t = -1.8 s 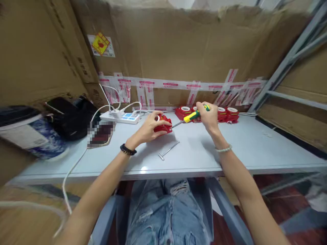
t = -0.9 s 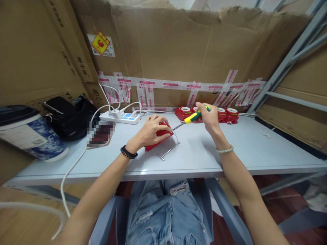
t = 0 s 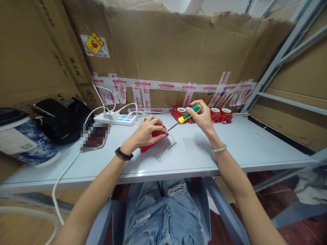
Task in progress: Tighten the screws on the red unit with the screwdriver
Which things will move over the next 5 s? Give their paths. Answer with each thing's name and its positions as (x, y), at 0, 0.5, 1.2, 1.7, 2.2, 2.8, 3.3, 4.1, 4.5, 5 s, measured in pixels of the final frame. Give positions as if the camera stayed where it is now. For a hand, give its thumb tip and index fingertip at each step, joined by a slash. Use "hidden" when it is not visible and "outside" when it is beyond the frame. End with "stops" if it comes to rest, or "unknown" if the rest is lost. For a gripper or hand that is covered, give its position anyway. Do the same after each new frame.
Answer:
red unit with white ring: (154, 139) (153, 138) (154, 139) (161, 141) (166, 149) (155, 135) (153, 130) (153, 124) stops
yellow and green screwdriver: (184, 118) (186, 119) (192, 116) (200, 117) (199, 118) (189, 122) (184, 138) (184, 126) (182, 125) (181, 125)
left hand: (165, 135)/(166, 134) (164, 135)/(166, 133) (165, 135)/(166, 133) (173, 137)/(173, 127) (182, 147)/(181, 130) (156, 141)/(165, 126) (156, 137)/(159, 118) (155, 132)/(156, 114) stops
right hand: (187, 108)/(191, 107) (188, 112)/(192, 115) (197, 103)/(200, 110) (199, 104)/(206, 113) (197, 105)/(205, 114) (189, 111)/(193, 116) (189, 142)/(188, 141) (188, 129)/(187, 131) (185, 130)/(185, 124) (184, 127)/(185, 127)

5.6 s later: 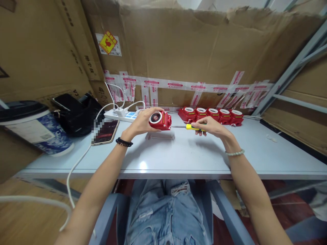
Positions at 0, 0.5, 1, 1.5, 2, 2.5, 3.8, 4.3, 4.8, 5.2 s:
red unit with white ring: (160, 120) (160, 121) (161, 121) (162, 122) (160, 120) (163, 126) (160, 128) (160, 128) (160, 128) (168, 136)
yellow and green screwdriver: (190, 127) (190, 127) (190, 128) (191, 128) (195, 128) (188, 138) (195, 124) (193, 125) (192, 123) (193, 110)
metal T-shaped pin with white cord: (160, 137) (160, 137) (160, 137) (160, 137) (160, 137) (160, 137) (188, 160) (188, 159) (178, 161) (178, 161)
left hand: (161, 129)/(163, 112) (161, 129)/(164, 112) (162, 130)/(165, 112) (162, 130)/(165, 113) (161, 128)/(164, 111) (164, 133)/(168, 117) (186, 160)/(188, 161) (190, 158)/(191, 158) (176, 134)/(177, 128) (170, 142)/(172, 124)
right hand: (191, 124)/(194, 132) (191, 131)/(191, 126) (190, 131)/(191, 129) (190, 131)/(191, 130) (195, 134)/(194, 131) (187, 143)/(191, 144) (194, 127)/(196, 128) (193, 129)/(194, 130) (193, 127)/(193, 123) (195, 114)/(198, 110)

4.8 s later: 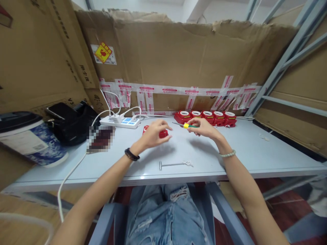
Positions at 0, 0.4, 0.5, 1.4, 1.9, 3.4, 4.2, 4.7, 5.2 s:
red unit with white ring: (157, 133) (164, 140) (167, 142) (164, 142) stops
yellow and green screwdriver: (186, 126) (187, 114) (187, 112) (186, 124) (183, 125) (176, 124) (179, 122) (177, 123) (175, 125)
left hand: (172, 137)/(172, 132) (166, 146)/(168, 128) (168, 149)/(171, 130) (164, 147)/(164, 129) (163, 149)/(163, 136) (163, 149)/(162, 137) (179, 128)/(173, 125) (177, 138)/(176, 127) (169, 150)/(172, 134)
right hand: (188, 130)/(188, 127) (189, 118)/(192, 113) (189, 115)/(193, 110) (183, 114)/(191, 118) (181, 115)/(190, 119) (172, 117)/(179, 121) (173, 115)/(181, 121) (174, 111)/(179, 113) (169, 117)/(173, 118)

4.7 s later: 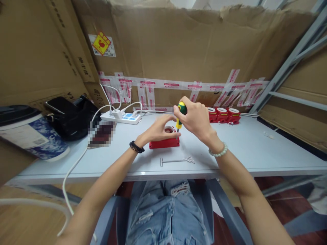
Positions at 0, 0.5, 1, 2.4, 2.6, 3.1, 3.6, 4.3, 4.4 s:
left hand: (178, 134)/(178, 123) (170, 147)/(173, 131) stops
right hand: (176, 106)/(181, 108) (171, 112)/(174, 113) (176, 114)/(181, 114) (177, 114)/(177, 107) (178, 112)/(178, 106) (174, 116)/(178, 104) (178, 113)/(179, 106) (179, 114)/(181, 104) (180, 116)/(179, 103)

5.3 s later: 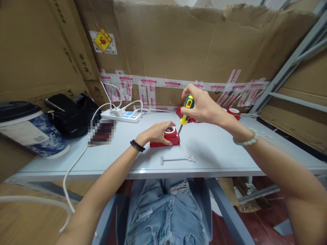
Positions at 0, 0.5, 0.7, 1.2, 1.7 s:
yellow and green screwdriver: (185, 117) (187, 124) (190, 122) (182, 114) (181, 114)
left hand: (171, 145)/(175, 128) (180, 147)/(176, 144) (180, 152)/(177, 149) (172, 143)/(169, 131) (172, 143)/(169, 132)
right hand: (183, 110)/(184, 100) (186, 118)/(185, 108) (188, 115)/(188, 104) (182, 106)/(182, 98) (182, 106)/(182, 99)

